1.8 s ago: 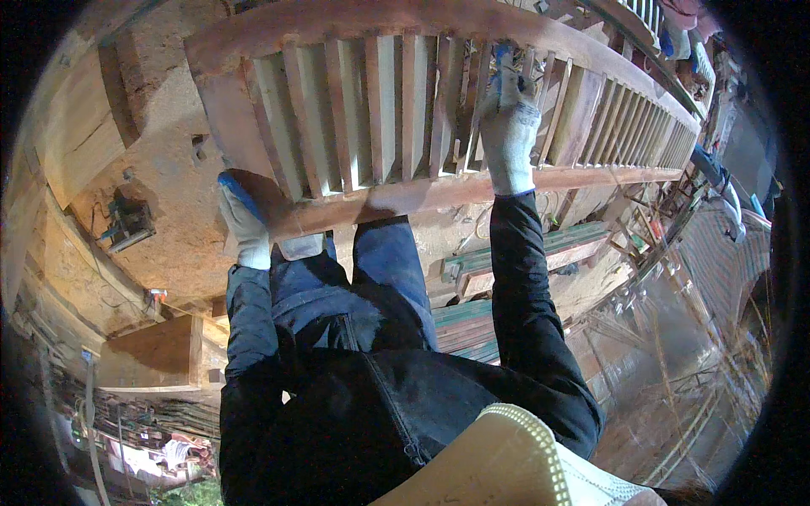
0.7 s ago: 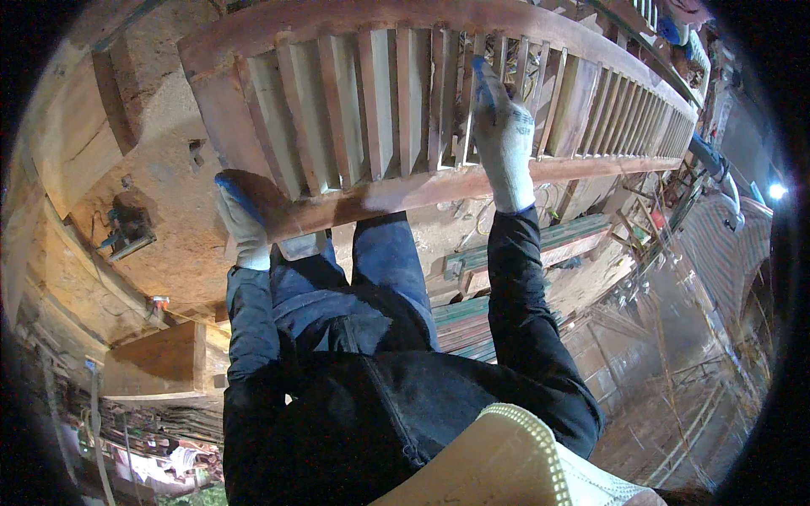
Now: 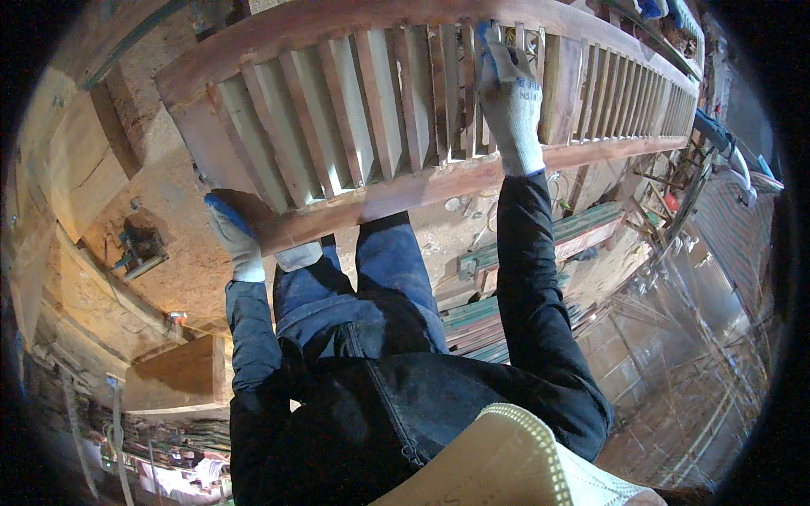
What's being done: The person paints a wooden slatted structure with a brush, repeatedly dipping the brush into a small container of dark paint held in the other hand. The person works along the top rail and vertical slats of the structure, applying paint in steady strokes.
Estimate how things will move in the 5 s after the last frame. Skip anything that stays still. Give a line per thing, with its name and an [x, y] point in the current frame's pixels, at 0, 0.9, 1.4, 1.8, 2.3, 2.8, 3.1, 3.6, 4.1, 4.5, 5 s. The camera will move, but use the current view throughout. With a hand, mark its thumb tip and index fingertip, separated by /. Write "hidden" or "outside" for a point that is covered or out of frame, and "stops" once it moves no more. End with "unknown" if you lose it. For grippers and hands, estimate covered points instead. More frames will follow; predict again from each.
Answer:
small flat brush-like applicator: hidden [486, 24] [466, 22] [467, 24] [468, 27] [508, 39] [508, 29] [479, 27] [492, 29] [507, 32] [490, 30]
left hand: [216, 202]/[221, 189] [216, 202]/[230, 186] [214, 206]/[220, 191] [216, 204]/[226, 188] [215, 202]/[226, 188] [282, 172]/[268, 152] [400, 105]/[400, 90] stops
right hand: [487, 62]/[486, 39] [491, 59]/[486, 33] [482, 54]/[477, 29] [480, 49]/[476, 22] [485, 61]/[477, 33] [517, 67]/[507, 48] [511, 59]/[509, 46] [490, 68]/[493, 43] [491, 69]/[496, 41] [498, 69]/[507, 42] [483, 57]/[488, 43]

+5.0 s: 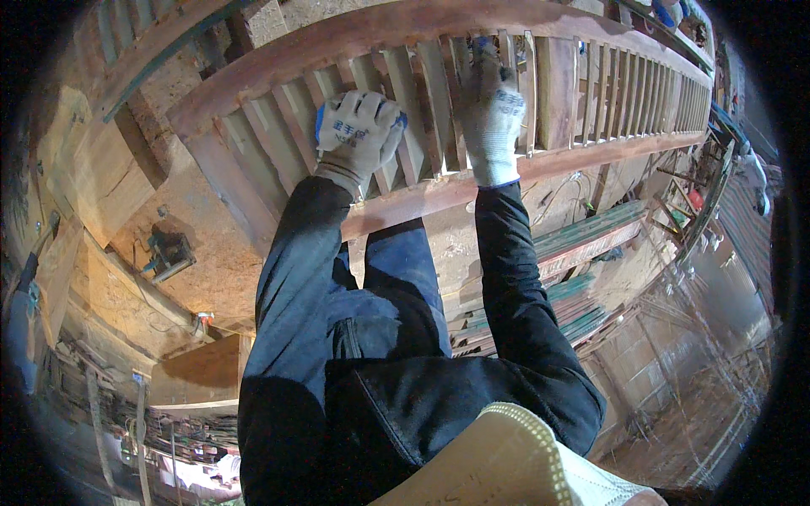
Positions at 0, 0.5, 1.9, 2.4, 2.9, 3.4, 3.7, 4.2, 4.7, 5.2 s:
small flat brush-like applicator: [480, 40] [484, 42] [492, 49] [501, 37] [491, 38] [505, 44] [487, 44] [490, 52] [518, 93] [523, 79]
left hand: [396, 126]/[396, 108] [402, 126]/[399, 111] [404, 131]/[402, 114] [402, 124]/[402, 109] [399, 128]/[399, 108] [402, 128]/[402, 109] [403, 126]/[403, 107] [402, 128]/[398, 111] [387, 122]/[388, 107] [364, 129]/[367, 110]
right hand: [475, 69]/[480, 54] [473, 76]/[481, 64] [501, 77]/[498, 60] [505, 69]/[503, 49] [497, 69]/[493, 51] [502, 77]/[502, 58] [494, 78]/[490, 56] [499, 89]/[496, 63] [533, 110]/[514, 87] [533, 92]/[517, 77]

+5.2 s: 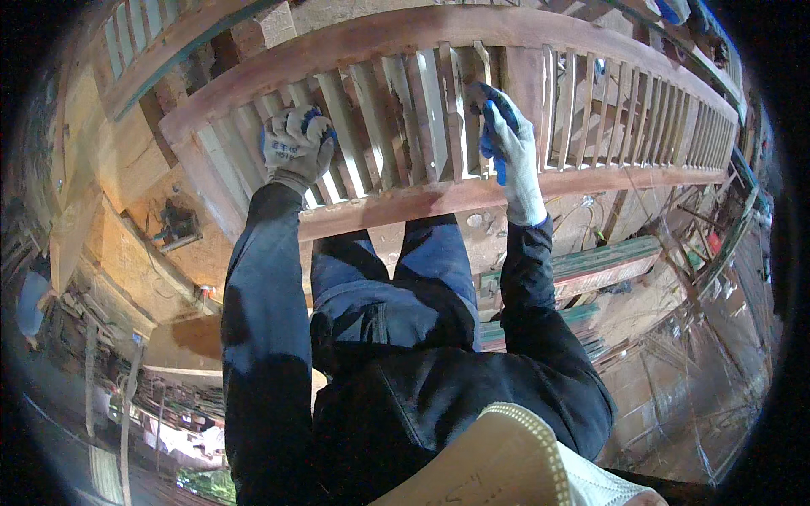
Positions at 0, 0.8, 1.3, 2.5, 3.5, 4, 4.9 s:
small flat brush-like applicator: [478, 92] [566, 149] [651, 127] [700, 49] [464, 46] [476, 50] [475, 41]
left hand: [326, 140]/[325, 124] [332, 141]/[333, 120] [319, 143]/[300, 130] [285, 146]/[256, 146] [326, 126]/[304, 134] [326, 123]/[308, 124] [329, 124]/[310, 129]
right hand: [486, 106]/[475, 90] [568, 165]/[562, 152] [662, 148]/[657, 137] [708, 55]/[702, 54] [479, 72]/[474, 49] [478, 82]/[471, 59] [485, 64]/[482, 44]

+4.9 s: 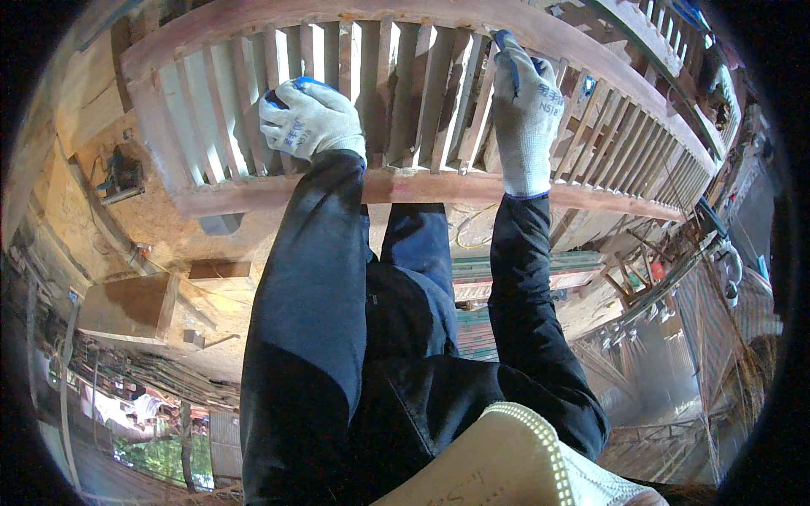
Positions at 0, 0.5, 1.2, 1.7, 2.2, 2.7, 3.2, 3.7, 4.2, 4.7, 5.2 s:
small flat brush-like applicator: [497, 35] [509, 50] [513, 53] [511, 50] [498, 49] [435, 22] [448, 27] [487, 146] [523, 47] [522, 49] [535, 47]
left hand: [308, 84]/[285, 86] [308, 81]/[282, 90] [308, 81]/[281, 88] [308, 82]/[279, 85] [305, 84]/[280, 87] [306, 82]/[285, 84] [307, 85]/[285, 87] [302, 82]/[279, 84] [282, 80]/[256, 84] stops
right hand: [501, 61]/[503, 40] [511, 78]/[510, 53] [511, 83]/[514, 69] [506, 84]/[510, 64] [502, 86]/[504, 62] [443, 59]/[441, 32] [460, 61]/[461, 36] [492, 169]/[490, 141] [527, 78]/[528, 53] [531, 82]/[528, 54] [535, 84]/[534, 54]

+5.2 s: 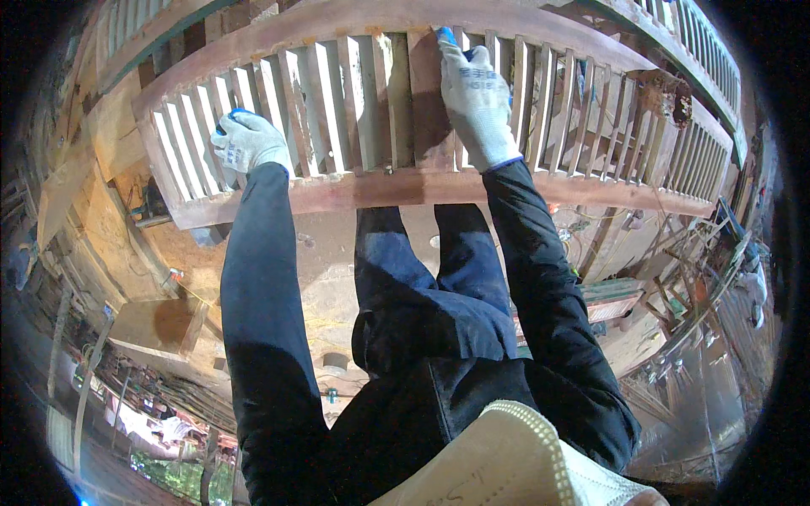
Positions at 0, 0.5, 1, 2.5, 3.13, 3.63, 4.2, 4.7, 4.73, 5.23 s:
small flat brush-like applicator: [439, 30] [484, 87] [625, 241] [304, 329] [365, 287] [418, 235] [459, 39] [443, 32] [442, 31] [432, 43]
small round container of dark brown paint: [663, 96] [663, 96] [656, 90] [267, 469] [323, 310] [287, 110] [266, 122] [263, 128] stops
left hand: [237, 114]/[224, 118] [260, 99]/[240, 101] [621, 105]/[634, 35] [316, 262]/[184, 343] [367, 196]/[247, 208] [303, 134]/[319, 108] [276, 142]/[301, 129] [273, 146]/[303, 133] stops
right hand: [451, 67]/[443, 37] [499, 121]/[503, 91] [619, 253]/[625, 239] [333, 353]/[314, 344] [403, 315]/[400, 261] [439, 246]/[429, 235] [473, 70]/[471, 48] [448, 61]/[446, 40] [450, 59]/[448, 39] [443, 60]/[444, 39]

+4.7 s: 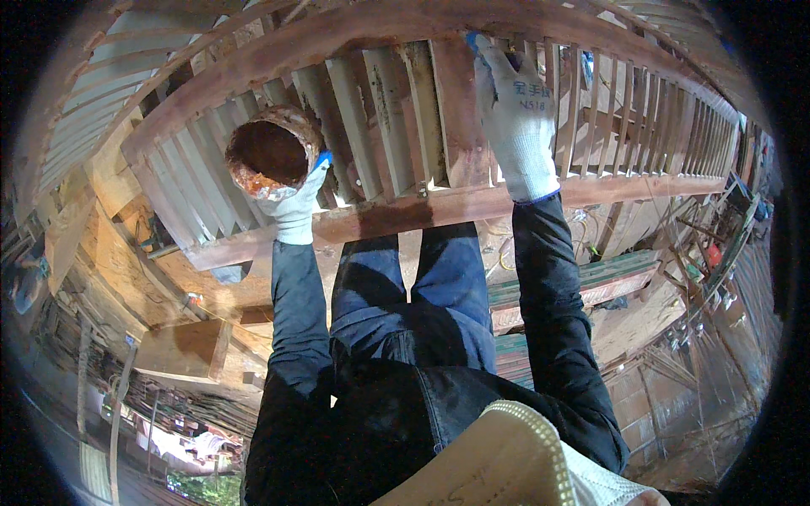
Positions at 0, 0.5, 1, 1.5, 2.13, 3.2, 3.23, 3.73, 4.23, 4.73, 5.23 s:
small flat brush-like applicator: [467, 37] [457, 51] [476, 32] [476, 50] [470, 54] [490, 46] [495, 48] [501, 38] [490, 45] [524, 122] [493, 209]
small round container of dark brown paint: [273, 154] [279, 154] [280, 154] [281, 156] [277, 155] [280, 160] [283, 158] [277, 157] [273, 160] [263, 161] [249, 145]
left hand: [285, 169]/[316, 151] [287, 171]/[314, 151] [303, 178]/[300, 153] [287, 175]/[312, 154] [281, 172]/[318, 147] [305, 174]/[317, 159] [311, 175]/[317, 159] [300, 175]/[314, 157] [296, 171]/[315, 156] [277, 180]/[298, 164] [289, 165]/[310, 149]
right hand: [479, 69]/[475, 46] [471, 70]/[470, 45] [485, 64]/[484, 41] [495, 77]/[490, 53] [484, 83]/[479, 59] [504, 76]/[504, 51] [503, 79]/[504, 54] [510, 69]/[510, 43] [499, 74]/[501, 52] [531, 150]/[531, 125] [496, 236]/[496, 212]

